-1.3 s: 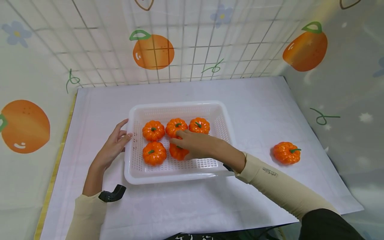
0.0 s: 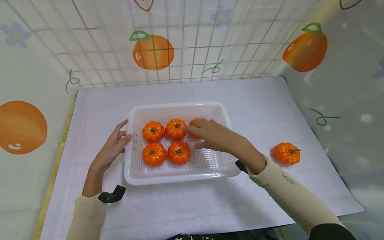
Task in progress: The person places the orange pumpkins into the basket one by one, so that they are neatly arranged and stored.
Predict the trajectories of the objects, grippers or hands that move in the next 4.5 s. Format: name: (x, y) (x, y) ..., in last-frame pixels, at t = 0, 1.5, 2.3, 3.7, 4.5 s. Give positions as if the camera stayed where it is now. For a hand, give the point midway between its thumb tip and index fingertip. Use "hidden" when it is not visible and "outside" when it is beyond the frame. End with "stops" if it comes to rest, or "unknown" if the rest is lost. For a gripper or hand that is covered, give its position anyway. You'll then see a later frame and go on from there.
small orange pumpkin: (286, 154) (285, 153) (274, 135) (206, 135) (203, 150)
right hand: (202, 139) (293, 150) (281, 133) (215, 137) (209, 148)

